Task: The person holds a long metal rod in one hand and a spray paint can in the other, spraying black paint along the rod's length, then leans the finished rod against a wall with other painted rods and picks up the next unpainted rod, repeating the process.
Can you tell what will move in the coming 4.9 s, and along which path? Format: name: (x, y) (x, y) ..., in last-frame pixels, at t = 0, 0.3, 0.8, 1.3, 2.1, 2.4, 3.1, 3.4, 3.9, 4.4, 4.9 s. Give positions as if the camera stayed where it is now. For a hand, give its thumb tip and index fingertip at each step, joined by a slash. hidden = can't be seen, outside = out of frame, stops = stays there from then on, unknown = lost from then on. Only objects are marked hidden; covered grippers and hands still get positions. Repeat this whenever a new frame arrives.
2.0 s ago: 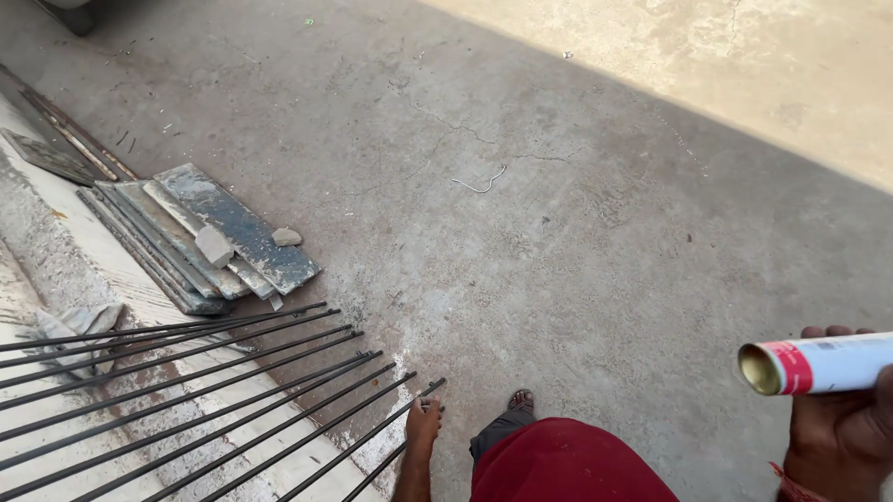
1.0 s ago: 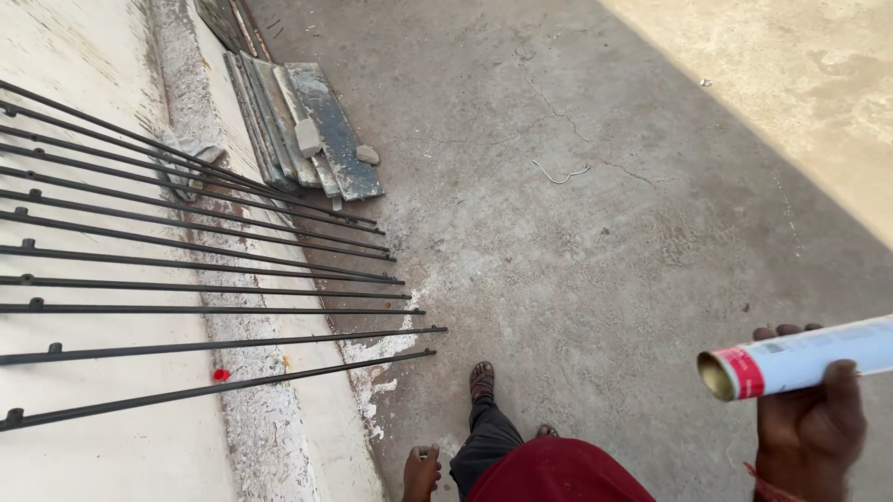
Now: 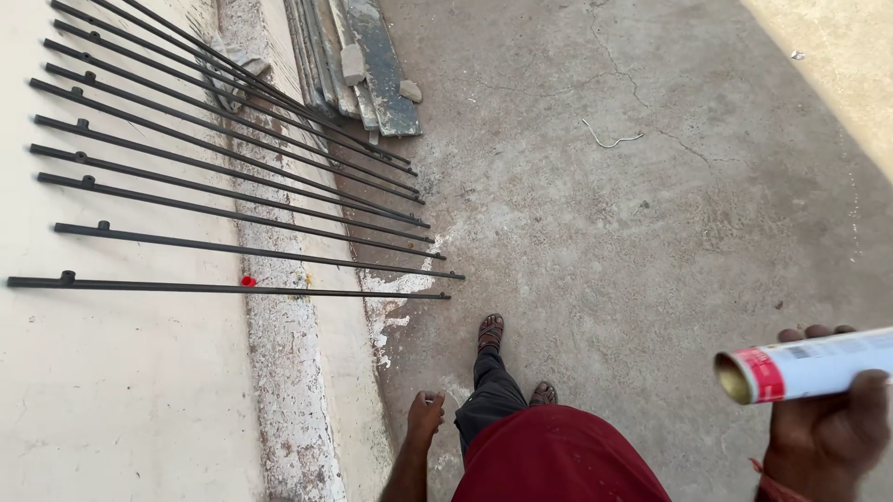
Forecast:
white and red spray paint can: (816, 365) (792, 379) (808, 355) (748, 370) (825, 348) (783, 356) (753, 360) (741, 364) (793, 324) (760, 338) (737, 338)
left hand: (444, 393)/(438, 400) (445, 393)/(438, 401) (442, 389)/(437, 395) (439, 391)/(432, 398) (440, 398)/(434, 406) (439, 400)/(432, 408) (436, 397)/(429, 405) (437, 395)/(431, 403) (437, 402)/(431, 410) (433, 401)/(428, 409) (423, 410)/(419, 420)
right hand: (817, 383)/(801, 354) (790, 378)/(780, 348) (862, 381)/(843, 357) (745, 374)/(736, 345) (881, 362)/(843, 339) (758, 371)/(748, 330) (763, 364)/(745, 333) (755, 367)/(751, 335) (819, 337)/(796, 315) (773, 346)/(754, 324) (743, 349)/(728, 322)

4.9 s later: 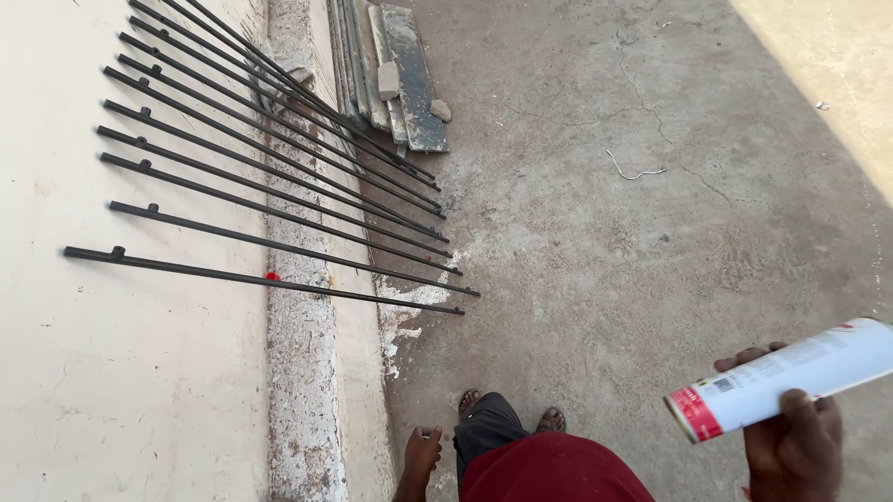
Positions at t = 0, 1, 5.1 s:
white and red spray paint can: (784, 378) (588, 347) (651, 246)
left hand: (441, 424)/(436, 433) (384, 439)/(377, 452) (411, 487)/(412, 498)
right hand: (792, 390)/(775, 361) (601, 345)/(598, 312) (648, 262)/(630, 251)

